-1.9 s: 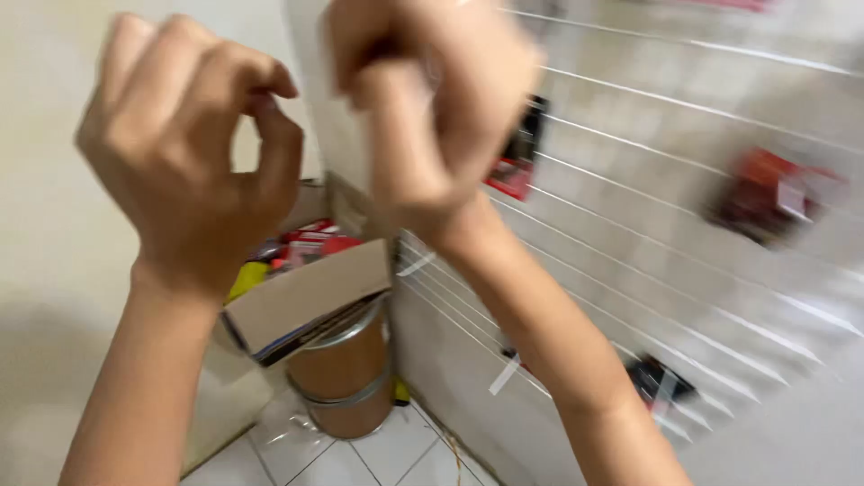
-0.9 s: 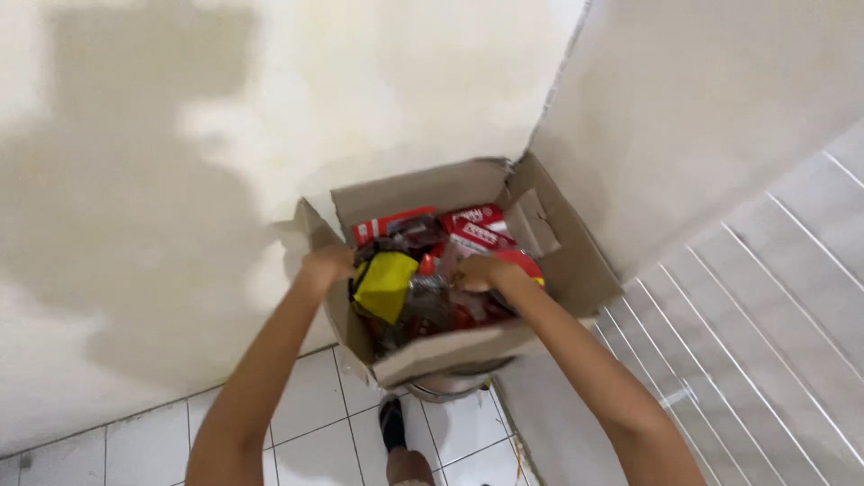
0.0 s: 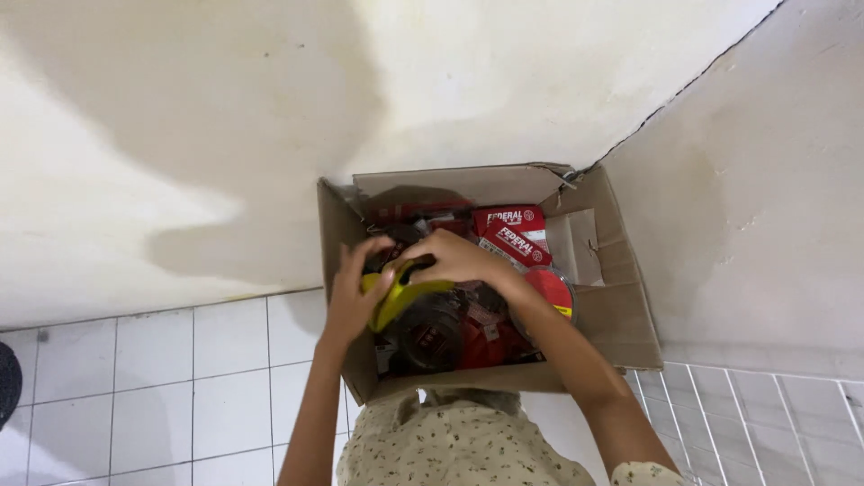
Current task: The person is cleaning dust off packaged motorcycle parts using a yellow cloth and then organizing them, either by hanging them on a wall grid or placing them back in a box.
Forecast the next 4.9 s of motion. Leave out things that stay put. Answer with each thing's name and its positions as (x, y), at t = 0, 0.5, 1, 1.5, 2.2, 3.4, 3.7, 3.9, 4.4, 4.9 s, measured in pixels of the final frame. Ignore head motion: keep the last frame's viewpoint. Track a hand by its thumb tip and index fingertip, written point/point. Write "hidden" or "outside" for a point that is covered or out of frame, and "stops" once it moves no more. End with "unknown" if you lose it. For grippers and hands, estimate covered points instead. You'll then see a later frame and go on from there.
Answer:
yellow cloth with black trim: (401, 293) (399, 310) (399, 332) (429, 334) (437, 327) (435, 311) (461, 302) (538, 292) (714, 386) (656, 409)
round clear plastic case with red label: (548, 297) (548, 297) (548, 297) (548, 297) (548, 297) (548, 297) (548, 297) (548, 297) (569, 329) (553, 335)
left hand: (389, 269)/(382, 251) (384, 326)/(353, 284) (373, 343)/(366, 290) (403, 327)/(406, 300) (426, 341)/(420, 281) (406, 307)/(398, 302) (411, 309)/(405, 313) (436, 318)/(445, 307) (541, 331)/(564, 308) (555, 313)/(550, 299)
right hand: (417, 294)/(401, 272) (433, 317)/(428, 304) (432, 341)/(422, 330) (444, 320)/(446, 304) (456, 313)/(465, 305) (495, 305)/(477, 288) (507, 310)/(461, 275) (553, 290)/(537, 267) (741, 389)/(746, 355) (688, 414)/(676, 369)

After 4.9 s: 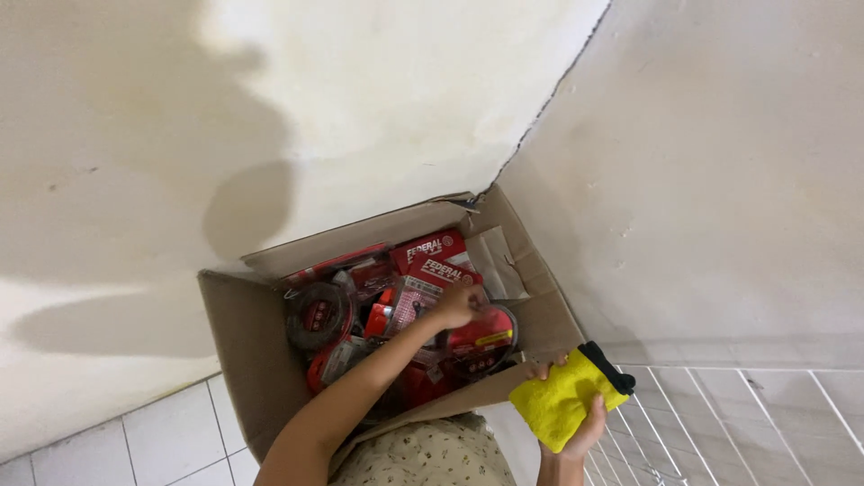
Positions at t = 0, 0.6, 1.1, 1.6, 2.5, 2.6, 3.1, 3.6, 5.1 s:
yellow cloth with black trim: (570, 394) (489, 349) (354, 337) (344, 341) (340, 345) (323, 390) (363, 353) (348, 420) (345, 398)
round clear plastic case with red label: (482, 336) (401, 324) (334, 343) (342, 358) (309, 353) (324, 345) (342, 363) (345, 345) (327, 352)
left hand: (479, 315)/(473, 301) (394, 311)/(394, 308) (285, 348)/(317, 315) (305, 333)/(324, 296) (262, 347)/(287, 312) (266, 353)/(289, 317) (296, 346)/(319, 315) (292, 344)/(322, 316) (275, 345)/(300, 314)
right hand: (591, 397)/(579, 353) (486, 340)/(490, 316) (350, 349)/(349, 311) (344, 351)/(337, 316) (356, 360)/(329, 331) (346, 387)/(316, 369) (349, 360)/(358, 310) (343, 374)/(333, 363) (333, 396)/(324, 362)

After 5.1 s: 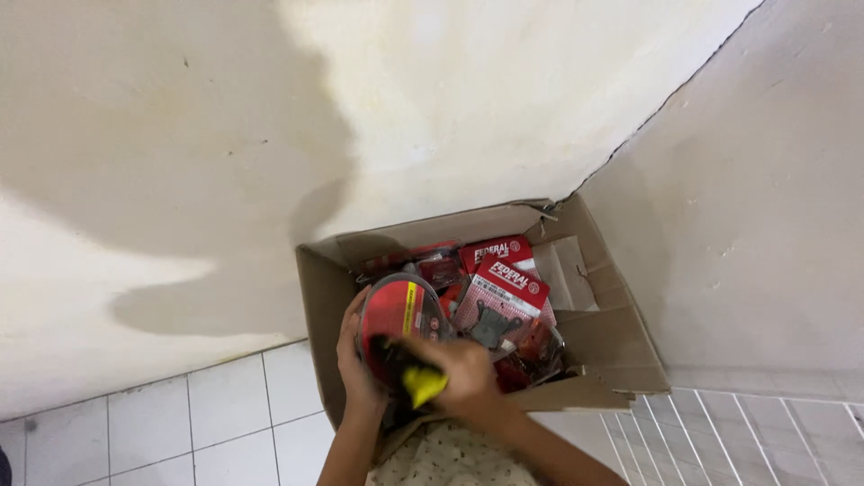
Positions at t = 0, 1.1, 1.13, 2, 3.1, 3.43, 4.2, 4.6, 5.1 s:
yellow cloth with black trim: (416, 375) (422, 315) (422, 307) (421, 309) (407, 365) (414, 318) (406, 307) (398, 331) (408, 313)
round clear plastic case with red label: (404, 328) (384, 328) (387, 328) (408, 348) (376, 327) (385, 336) (407, 346) (409, 345) (411, 352)
left hand: (354, 316)/(375, 289) (329, 316)/(347, 285) (333, 315)/(351, 285) (359, 317)/(381, 294) (331, 310)/(353, 285) (344, 310)/(364, 290) (356, 308)/(384, 286) (361, 309)/(379, 288) (361, 313)/(390, 288)
right hand: (404, 372)/(399, 337) (411, 338)/(405, 294) (417, 332)/(413, 288) (399, 344)/(398, 305) (412, 354)/(410, 321) (411, 337)/(402, 305) (393, 332)/(382, 306) (399, 353)/(383, 326) (390, 344)/(382, 320)

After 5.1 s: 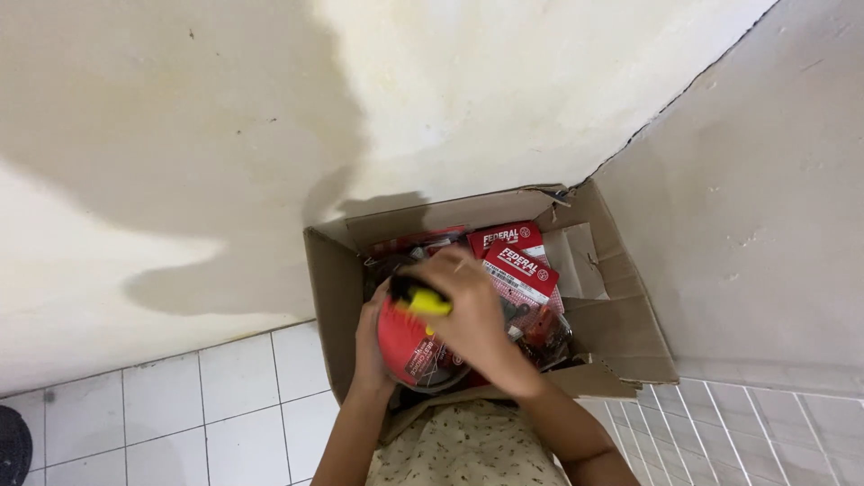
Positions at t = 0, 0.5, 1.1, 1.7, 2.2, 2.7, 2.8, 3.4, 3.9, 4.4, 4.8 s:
yellow cloth with black trim: (423, 297) (428, 314) (454, 288) (457, 295) (430, 294) (399, 329) (382, 352) (425, 302) (376, 374) (426, 325) (464, 302)
round clear plastic case with red label: (423, 337) (416, 330) (411, 332) (412, 330) (414, 334) (417, 326) (416, 316) (407, 330) (419, 315) (428, 340) (415, 336)
left hand: (374, 296)/(403, 273) (367, 297)/(392, 273) (361, 300)/(386, 276) (366, 305)/(391, 277) (362, 304)/(386, 279) (367, 309)/(384, 288) (363, 310)/(380, 290) (359, 308)/(380, 281) (360, 308)/(381, 283) (378, 305)/(401, 284) (364, 308)/(392, 282)
right hand: (403, 327)/(396, 303) (418, 306)/(427, 278) (434, 286)/(451, 255) (437, 284)/(442, 273) (417, 325)/(413, 277) (405, 318)/(413, 288) (392, 339)/(392, 307) (424, 310)/(434, 275) (395, 355)/(399, 315) (429, 334)/(434, 294) (451, 340)/(447, 292)

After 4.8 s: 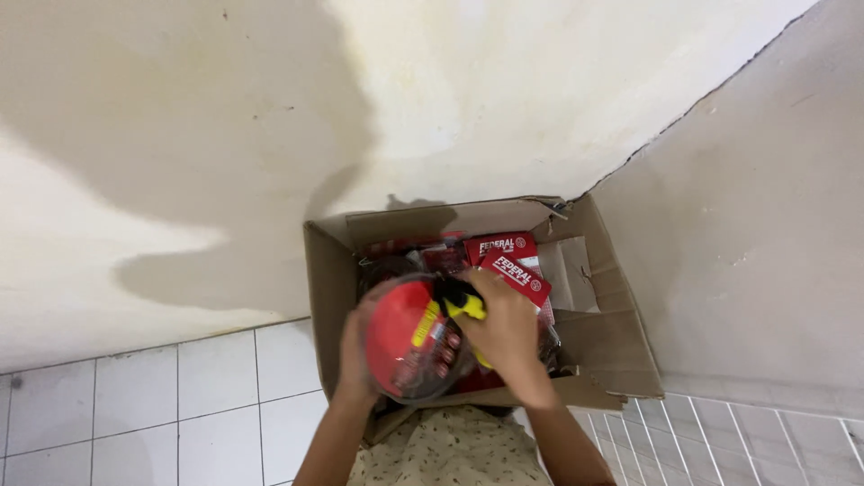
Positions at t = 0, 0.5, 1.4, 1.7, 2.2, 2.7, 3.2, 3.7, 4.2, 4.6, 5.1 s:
yellow cloth with black trim: (462, 305) (450, 320) (448, 331) (402, 407) (440, 372) (421, 370) (436, 308) (417, 328) (389, 374) (407, 347) (398, 371)
round clear plastic case with red label: (412, 337) (415, 335) (406, 334) (411, 323) (407, 329) (400, 326) (402, 329) (415, 338) (418, 317) stops
left hand: (364, 307)/(391, 283) (363, 300)/(394, 279) (362, 298)/(393, 277) (356, 301)/(385, 282) (361, 301)/(395, 280) (359, 302)/(383, 277) (353, 297)/(376, 273) (368, 304)/(392, 280) (368, 304)/(384, 283) (371, 302)/(391, 278) (378, 301)/(396, 279)
right hand: (447, 342)/(446, 295) (453, 345)/(443, 313) (434, 330)/(447, 283) (416, 376)/(405, 345) (429, 347)/(428, 340) (401, 367)/(392, 341) (421, 325)/(414, 287) (420, 329)/(431, 281) (409, 351)/(404, 307) (426, 340)/(428, 293) (411, 341)/(410, 302)

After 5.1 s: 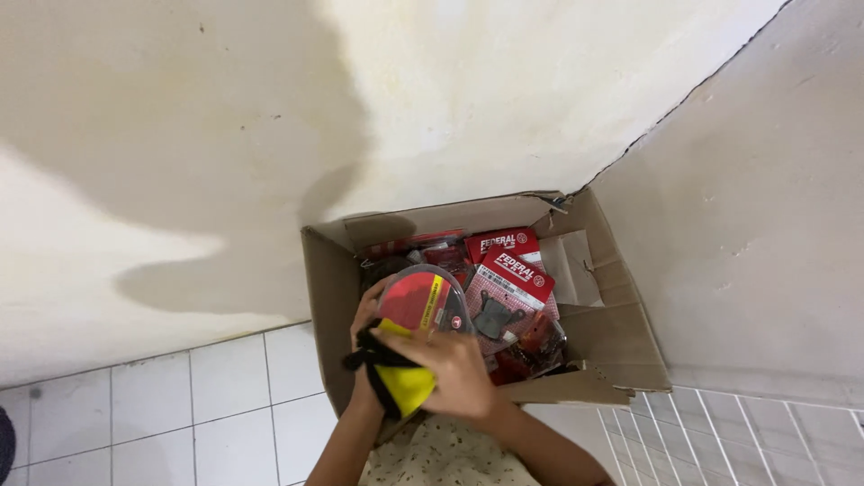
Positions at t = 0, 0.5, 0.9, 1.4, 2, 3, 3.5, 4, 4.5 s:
yellow cloth with black trim: (396, 374) (410, 380) (423, 375) (427, 336) (468, 354) (495, 335) (388, 339) (402, 362) (407, 355)
round clear plastic case with red label: (420, 317) (426, 318) (391, 317) (395, 317) (403, 326) (390, 316) (389, 303) (403, 315) (401, 321)
left hand: (372, 303)/(391, 280) (373, 308)/(393, 287) (348, 305)/(362, 279) (347, 308)/(363, 279) (309, 306)/(361, 275) (326, 310)/(369, 282) (334, 309)/(384, 282) (354, 306)/(399, 289) (337, 305)/(402, 290)
right hand: (407, 342)/(404, 304) (428, 358)/(426, 325) (434, 344)/(433, 319) (438, 338)/(446, 297) (441, 345)/(461, 298) (497, 342)/(499, 325) (427, 384)/(404, 344) (431, 353)/(427, 318) (391, 428)/(378, 397)

